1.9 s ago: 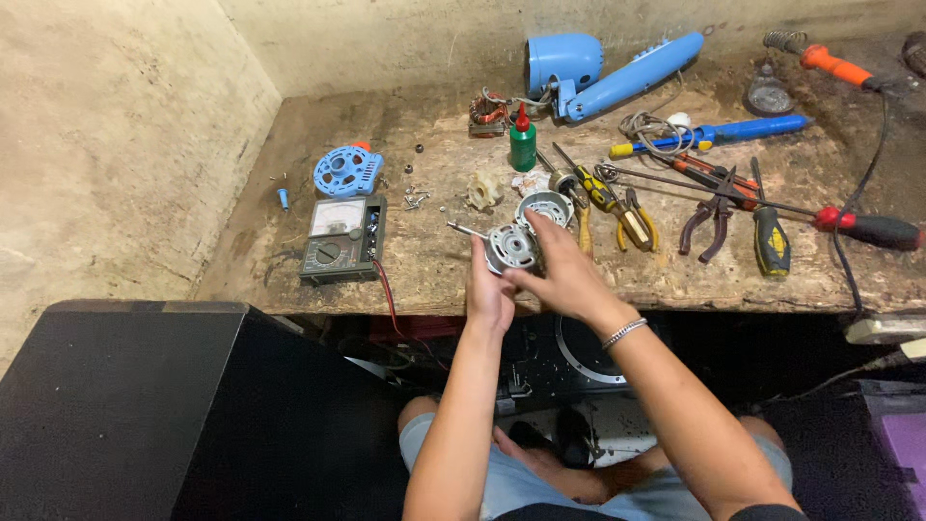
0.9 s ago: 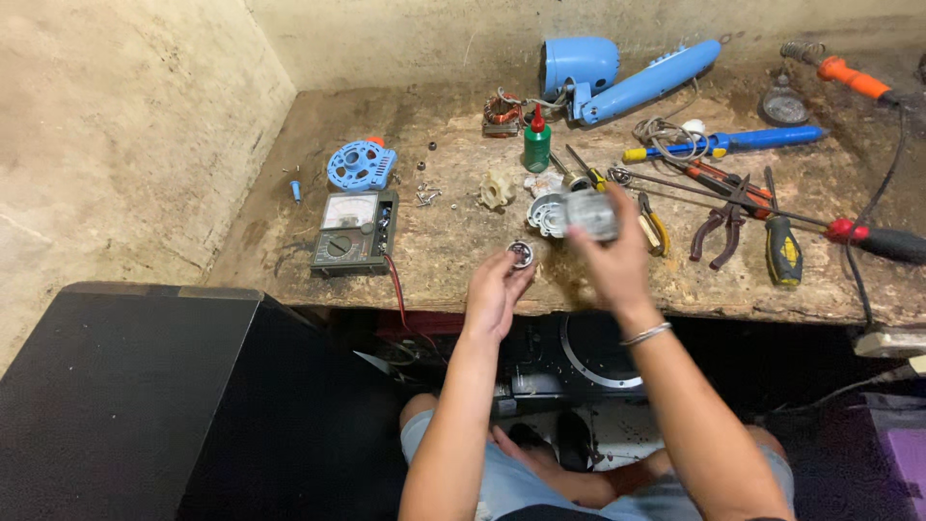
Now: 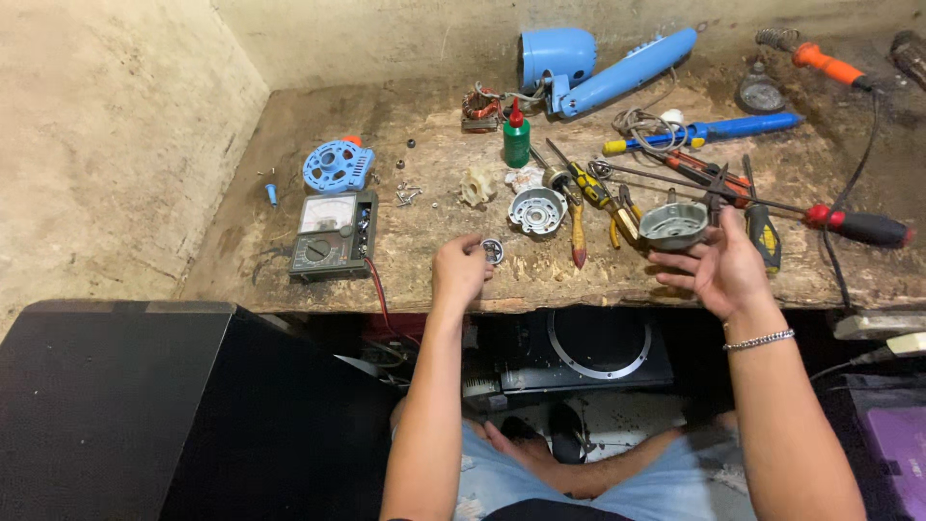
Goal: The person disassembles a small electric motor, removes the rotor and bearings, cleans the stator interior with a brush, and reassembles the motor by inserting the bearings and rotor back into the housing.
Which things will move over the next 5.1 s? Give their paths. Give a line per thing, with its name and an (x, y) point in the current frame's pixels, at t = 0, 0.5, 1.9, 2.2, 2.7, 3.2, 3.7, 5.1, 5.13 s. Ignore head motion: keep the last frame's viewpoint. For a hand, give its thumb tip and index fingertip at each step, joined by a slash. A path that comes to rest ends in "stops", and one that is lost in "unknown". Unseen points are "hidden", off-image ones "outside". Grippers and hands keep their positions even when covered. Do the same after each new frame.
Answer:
silver motor housing cover with side pin: (674, 226) (679, 211) stops
left hand: (476, 251)/(481, 235) (466, 252)/(462, 238) (483, 251)/(475, 240) (481, 252)/(475, 241) (481, 250)/(477, 243) (492, 248)/(476, 247) (487, 246)/(476, 245) (499, 257)/(483, 238) (499, 257)/(482, 238)
right hand: (728, 208)/(681, 222) (703, 202)/(712, 193) (575, 250)/(567, 242) (551, 271)/(556, 263) (564, 256)/(562, 253) (559, 258)/(564, 257) (560, 259)/(564, 258) (664, 235)/(667, 230) (665, 233)/(668, 227)

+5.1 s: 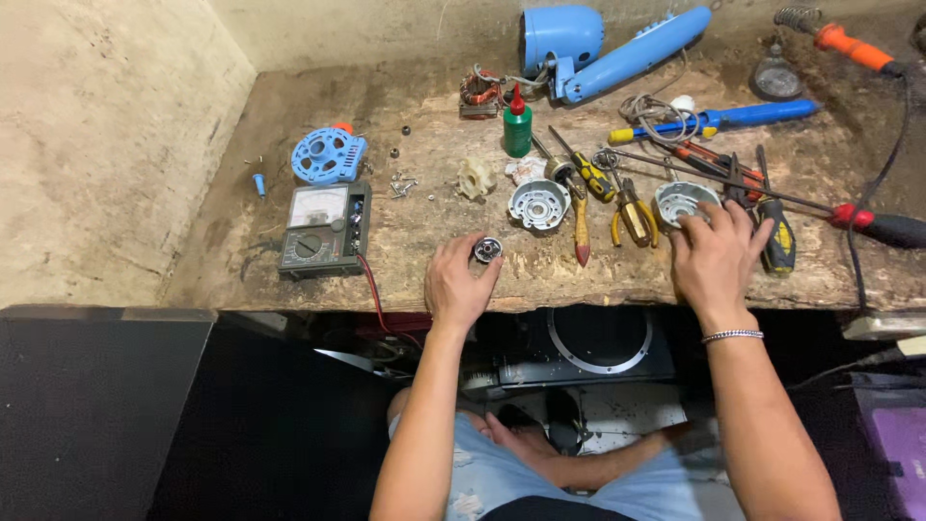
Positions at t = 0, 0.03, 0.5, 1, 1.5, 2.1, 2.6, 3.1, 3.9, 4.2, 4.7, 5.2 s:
silver motor housing cover with side pin: (686, 205) (687, 204) (578, 256) (533, 258) (530, 253) (530, 253) (530, 253) (530, 253) (530, 253) (523, 251) (514, 245) (501, 237)
small round metal bearing retainer: (488, 249) (486, 249) (479, 247) (459, 242) (462, 236) (461, 230) (461, 235) (460, 234) (470, 238) stops
left hand: (500, 257)/(483, 236) (499, 256)/(481, 236) (491, 260)/(470, 234) (475, 251)/(438, 229) (478, 243)/(445, 223) (457, 239)/(440, 218) (443, 244)/(444, 225) (460, 243)/(446, 223) (462, 244)/(453, 223) (463, 240)/(450, 221) (510, 256)/(496, 242) (508, 251)/(503, 242)
right hand: (674, 233)/(677, 228) (675, 232)/(679, 225) (578, 289)/(574, 280) (551, 282)/(539, 273) (562, 274)/(575, 234) (563, 273)/(581, 232) (571, 279)/(578, 239) (563, 278)/(567, 257) (567, 239)/(574, 238) (530, 278)/(539, 251) (537, 267)/(537, 260) (717, 187)/(742, 161)

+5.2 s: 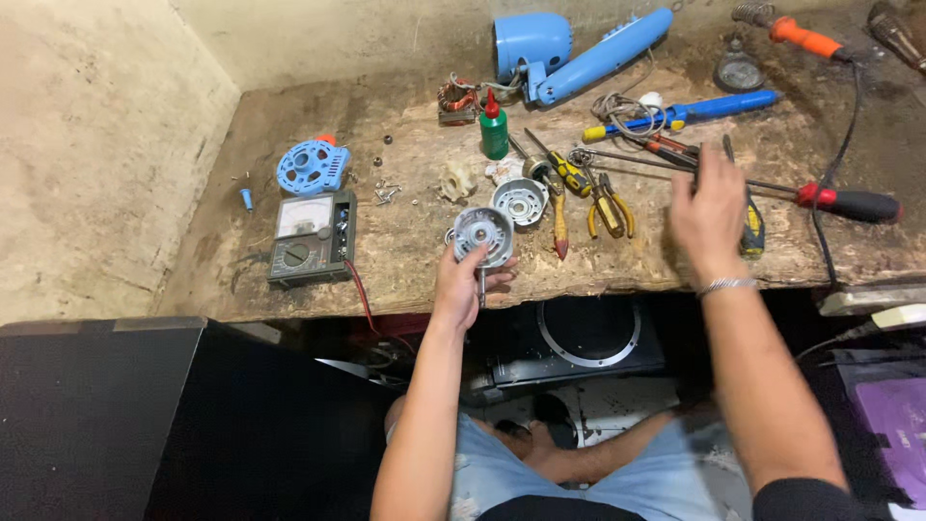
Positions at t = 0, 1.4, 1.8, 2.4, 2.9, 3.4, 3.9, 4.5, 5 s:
orange utility knife: (670, 149) (600, 160) (559, 221) (566, 235) (543, 250) (544, 258) (551, 260) (560, 270) (584, 278)
left hand: (488, 247)/(482, 239) (462, 230)/(492, 226) (440, 226)/(486, 227) (452, 228)/(496, 232) (448, 228)/(496, 234) (442, 224)/(491, 225) (443, 227)/(485, 228) (494, 258)/(474, 229) (511, 269)/(454, 220)
right hand: (681, 174)/(702, 147) (592, 173)/(597, 161) (511, 240)/(496, 231) (515, 244)/(502, 239) (517, 245)/(500, 238) (512, 262)/(495, 251) (515, 260)/(504, 252) (533, 244)/(527, 224) (519, 272)/(523, 273)

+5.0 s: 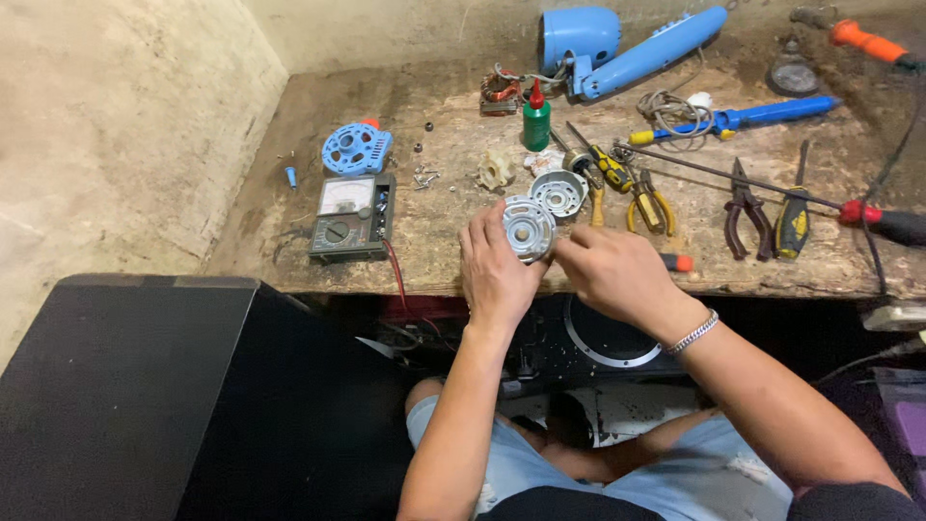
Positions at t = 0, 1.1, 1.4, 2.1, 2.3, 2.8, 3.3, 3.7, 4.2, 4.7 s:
silver motor housing cover with side pin: (525, 230) (518, 241) (508, 236) (533, 226) (547, 229) (547, 208) (538, 219) (533, 223) (527, 215) (525, 224)
orange utility knife: (637, 260) (713, 177) stops
small brush with red-tipped wooden handle: (596, 207) (606, 208) (633, 209) (566, 227) (573, 233) (605, 198) (553, 213) (552, 197) (552, 207) (584, 216)
left hand: (552, 255)/(500, 202) (506, 233)/(527, 231) (473, 225)/(529, 221) (494, 206)/(556, 210) (504, 211)/(564, 221) (506, 187)/(565, 198) (515, 208)/(560, 215) (512, 204)/(552, 212) (505, 204)/(549, 203) (506, 197)/(539, 204)
right hand: (563, 257)/(566, 259) (589, 226)/(610, 218) (650, 203)/(623, 208) (534, 223)/(533, 208) (550, 249)/(546, 240) (548, 210)/(552, 216) (536, 219)/(555, 226) (533, 193)/(547, 200) (522, 213)/(536, 224) (556, 211)/(567, 219)

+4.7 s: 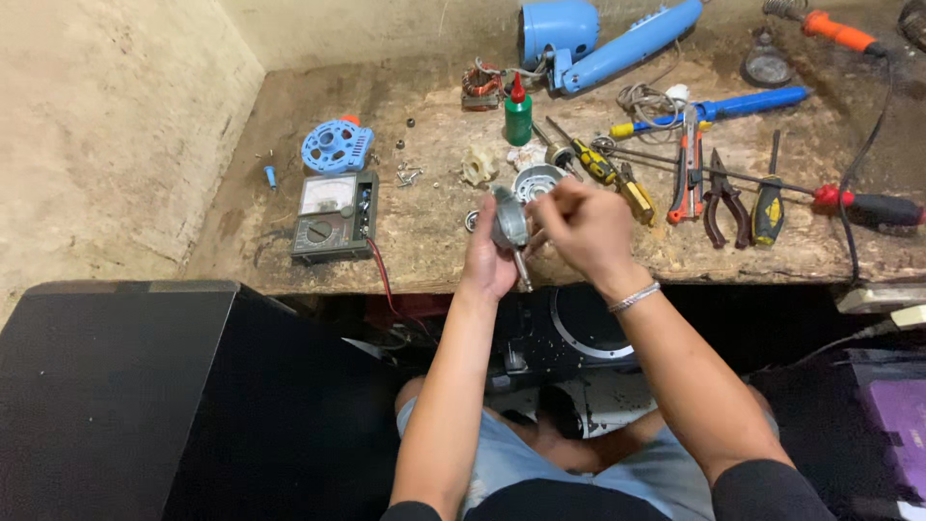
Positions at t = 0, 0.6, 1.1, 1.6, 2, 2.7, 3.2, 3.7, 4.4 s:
silver motor housing cover with side pin: (508, 219) (503, 213) (496, 211) (488, 201) (489, 206) (492, 213) (505, 216) (512, 215) (519, 235)
small brush with red-tipped wooden handle: (561, 207) (552, 216) (576, 198) (553, 240) (562, 224) (576, 196) (550, 214) (565, 205) (584, 179)
left hand: (487, 192)/(521, 197) (471, 192)/(503, 193) (461, 196)/(487, 188) (444, 188)/(468, 178) (480, 195)/(470, 193) (479, 193)/(477, 195) (470, 199)/(492, 197) (475, 198)/(497, 194) (475, 191)/(509, 211)
right hand: (537, 204)/(549, 212) (511, 232)/(516, 235) (552, 197)/(563, 206) (525, 230)/(523, 222) (535, 215)/(533, 209) (550, 204)/(550, 194) (513, 215)/(509, 202) (529, 203)/(528, 190) (561, 192)/(555, 188)

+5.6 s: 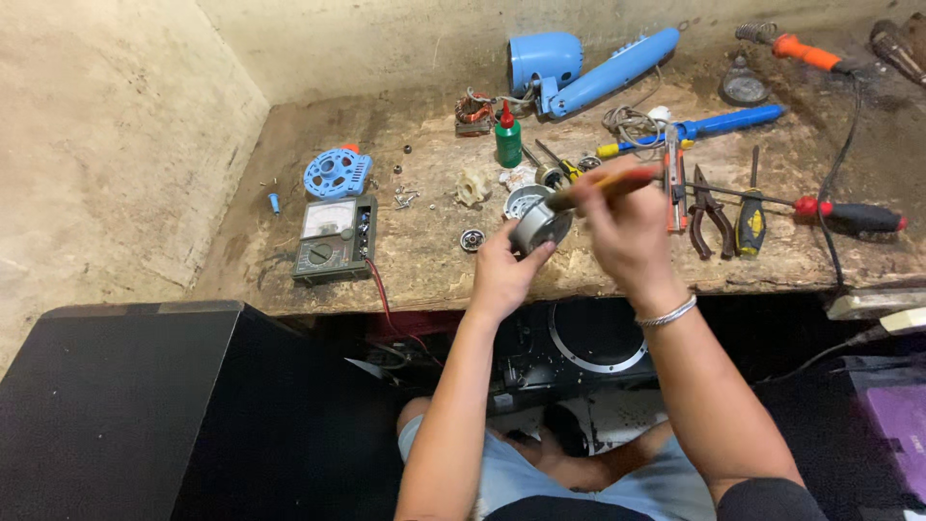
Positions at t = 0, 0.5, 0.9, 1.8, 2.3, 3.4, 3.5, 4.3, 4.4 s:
silver motor housing cover with side pin: (540, 226) (530, 223) (532, 229) (525, 231) (530, 232) (531, 229) (529, 230) (520, 224) (521, 225)
small brush with red-tipped wooden handle: (602, 185) (591, 203) (573, 216) (573, 225) (573, 227) (571, 217) (576, 219) (584, 206) (590, 213)
left hand: (552, 244)/(537, 227) (542, 242)/(529, 225) (509, 220)/(528, 215) (520, 219)/(529, 223) (521, 222)/(520, 236) (511, 221)/(516, 237) (511, 218)/(515, 235) (494, 216)/(504, 230) (498, 216)/(506, 227)
right hand: (574, 179)/(578, 194) (561, 202)/(564, 193) (542, 214)/(545, 207) (547, 223)/(542, 222) (559, 231)/(551, 227) (535, 207)/(537, 209) (539, 213)/(541, 216) (553, 199)/(554, 198) (543, 197)/(548, 198)

